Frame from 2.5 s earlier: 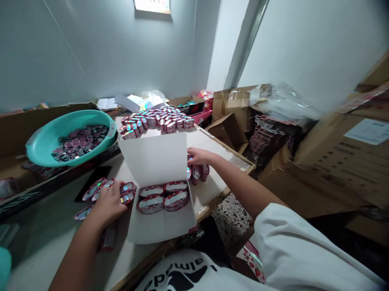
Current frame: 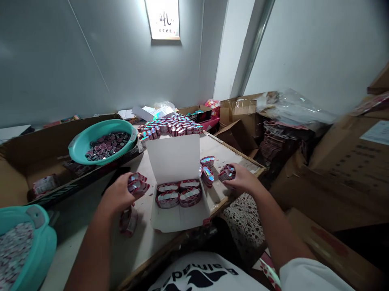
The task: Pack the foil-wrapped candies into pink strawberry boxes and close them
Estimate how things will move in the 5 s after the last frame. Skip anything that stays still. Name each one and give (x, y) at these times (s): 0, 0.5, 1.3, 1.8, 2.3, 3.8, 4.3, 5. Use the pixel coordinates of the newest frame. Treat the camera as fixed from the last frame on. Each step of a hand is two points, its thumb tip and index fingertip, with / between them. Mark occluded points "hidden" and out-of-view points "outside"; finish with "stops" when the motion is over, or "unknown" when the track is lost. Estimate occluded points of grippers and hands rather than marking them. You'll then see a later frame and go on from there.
pink strawberry box: (177, 188) (177, 188) (178, 189) (177, 191) (178, 204) (181, 216) (175, 202) (175, 204)
bunch of foil-wrapped candies: (137, 185) (173, 210) (166, 216) (166, 216) (166, 216) hidden hidden hidden
bunch of foil-wrapped candies: (227, 173) (193, 204) (189, 213) (192, 208) (192, 208) hidden hidden hidden
left hand: (139, 191)/(131, 175) (173, 226)/(172, 200) (159, 190)/(154, 180) (163, 185)/(164, 181) (162, 193)/(159, 185) (178, 252)/(175, 204) (162, 227)/(168, 211) (162, 234)/(164, 215)
right hand: (224, 181)/(226, 168) (196, 216)/(185, 189) (186, 229)/(181, 196) (193, 185)/(194, 166) (189, 188)/(186, 177) (206, 245)/(189, 200) (193, 209)/(187, 198) (202, 205)/(191, 194)

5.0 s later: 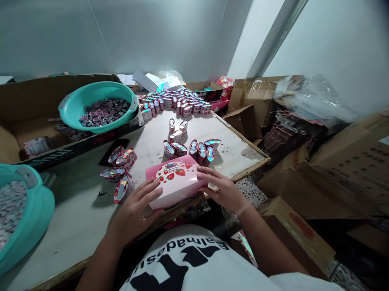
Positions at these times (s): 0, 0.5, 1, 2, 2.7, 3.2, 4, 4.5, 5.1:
left hand: (159, 207)/(163, 191) (158, 206)/(162, 193) (166, 208)/(158, 193) (155, 196)/(149, 185) (156, 196)/(150, 188) (156, 197)/(150, 187) (178, 195)/(172, 181) (173, 194)/(170, 177) (155, 197)/(149, 180)
right hand: (203, 186)/(194, 174) (203, 190)/(197, 178) (204, 188)/(199, 180) (195, 193)/(194, 193) (197, 193)/(195, 193) (196, 192)/(195, 192) (195, 194)/(194, 193) (181, 190)/(183, 176) (179, 194)/(182, 178)

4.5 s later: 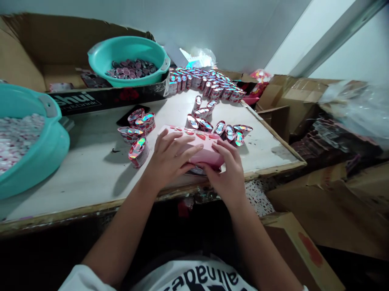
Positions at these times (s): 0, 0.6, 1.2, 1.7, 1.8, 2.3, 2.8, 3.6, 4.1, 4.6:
left hand: (195, 165)/(199, 142) (172, 164)/(169, 144) (171, 163)/(177, 155) (172, 157)/(165, 150) (171, 156)/(164, 150) (168, 161)/(161, 153) (170, 163)/(161, 155) (164, 156)/(161, 158) (164, 161)/(162, 156) (191, 171)/(194, 152)
right hand: (205, 162)/(214, 145) (201, 167)/(212, 148) (212, 164)/(220, 150) (216, 168)/(229, 151) (217, 167)/(229, 151) (221, 167)/(225, 166) (220, 168)/(225, 168) (219, 169)/(223, 169) (218, 171)/(223, 169) (215, 173)/(221, 173)

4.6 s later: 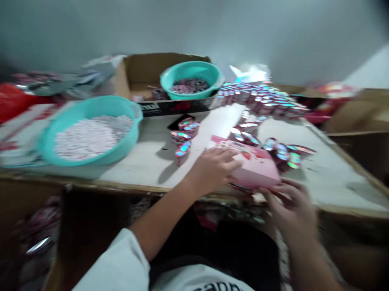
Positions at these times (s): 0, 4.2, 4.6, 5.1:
cluster of foil-wrapped candies: (185, 129) hidden (217, 125) (217, 126)

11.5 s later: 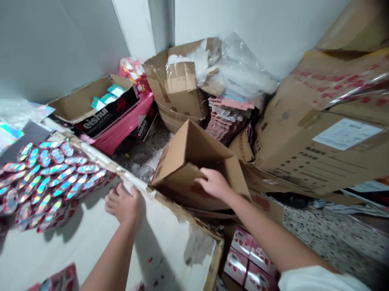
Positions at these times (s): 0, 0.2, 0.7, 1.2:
empty brown cardboard carton: (199, 167) (199, 163) (249, 164) outside
left hand: (130, 182)/(119, 179) (130, 182)/(119, 179) (132, 181)/(120, 181) (139, 229)/(142, 218)
right hand: (192, 170)/(196, 172) (195, 171)/(199, 174) (272, 217)/(283, 219) unknown

